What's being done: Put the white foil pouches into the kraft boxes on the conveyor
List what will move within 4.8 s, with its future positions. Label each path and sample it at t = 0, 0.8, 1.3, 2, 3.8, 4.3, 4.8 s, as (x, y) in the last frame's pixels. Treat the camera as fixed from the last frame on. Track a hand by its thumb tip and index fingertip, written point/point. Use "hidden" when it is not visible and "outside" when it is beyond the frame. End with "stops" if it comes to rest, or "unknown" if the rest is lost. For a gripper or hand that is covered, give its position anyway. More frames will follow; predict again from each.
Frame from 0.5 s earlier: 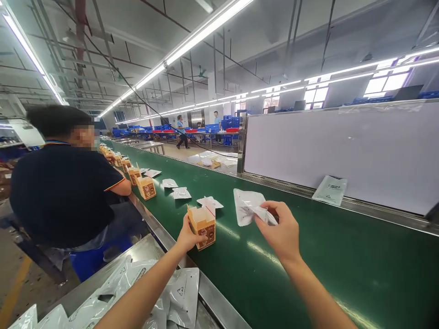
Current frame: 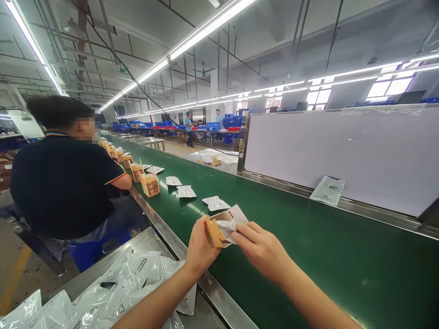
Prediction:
white foil pouch: (215, 203) (215, 203) (215, 203) (229, 213) hidden hidden hidden
kraft box: (150, 185) (150, 185) (150, 185) (164, 199) hidden hidden hidden
white foil pouch: (186, 192) (186, 192) (186, 192) (186, 192) (186, 192) (234, 219) (227, 193)
kraft box: (137, 172) (137, 172) (137, 172) (137, 172) (137, 172) (137, 172) (170, 194)
left hand: (220, 240)/(209, 217) (224, 296)/(222, 249) (163, 249)/(166, 241) (167, 204)/(151, 192) (164, 231)/(164, 227) (155, 204)/(143, 198) (172, 201)/(167, 188)

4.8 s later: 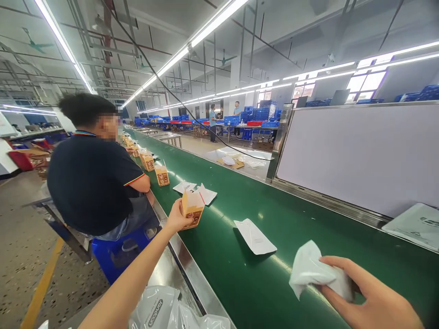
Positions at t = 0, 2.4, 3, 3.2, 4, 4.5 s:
white foil pouch: (255, 237) hidden hidden hidden (345, 308) outside
kraft box: (162, 175) (162, 175) (182, 190) (189, 192) outside hidden
left hand: (194, 220)/(188, 201) (177, 202)/(160, 192) (185, 189)/(172, 181) (190, 192)/(179, 181) (291, 292)/(280, 252) outside/(345, 317)

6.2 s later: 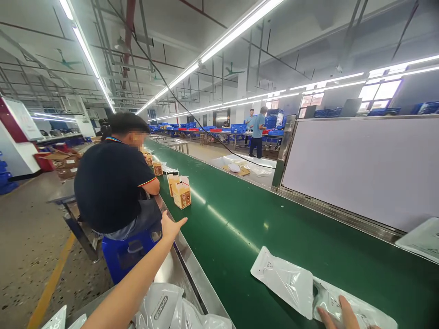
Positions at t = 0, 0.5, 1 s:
kraft box: (181, 195) (185, 198) (247, 269)
left hand: (185, 218)/(168, 211) (185, 196)/(180, 194) (232, 284)/(230, 248)

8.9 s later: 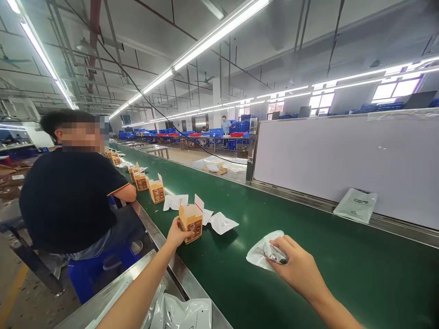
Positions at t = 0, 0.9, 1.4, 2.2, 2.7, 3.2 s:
white foil pouch: (266, 250) (333, 307) outside hidden hidden hidden
kraft box: (191, 222) outside outside hidden hidden hidden
white foil pouch: (223, 223) (223, 223) (223, 223) (267, 259) (281, 255) (290, 245)
kraft box: (156, 191) (156, 191) (156, 191) (156, 191) (174, 204) (199, 224)
left hand: (193, 233)/(183, 217) (239, 318)/(248, 285) outside/(251, 316) (167, 256)/(165, 253) (178, 214)/(160, 205) (193, 241)/(188, 216)
right hand: (271, 254)/(271, 249) outside outside (288, 268)/(254, 242) (291, 265)/(287, 257) (291, 253)/(296, 240)

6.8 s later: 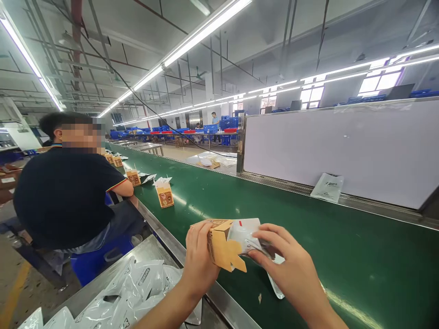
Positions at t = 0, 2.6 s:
white foil pouch: (277, 279) (246, 243)
right hand: (254, 248)/(252, 240) (261, 253)/(249, 247)

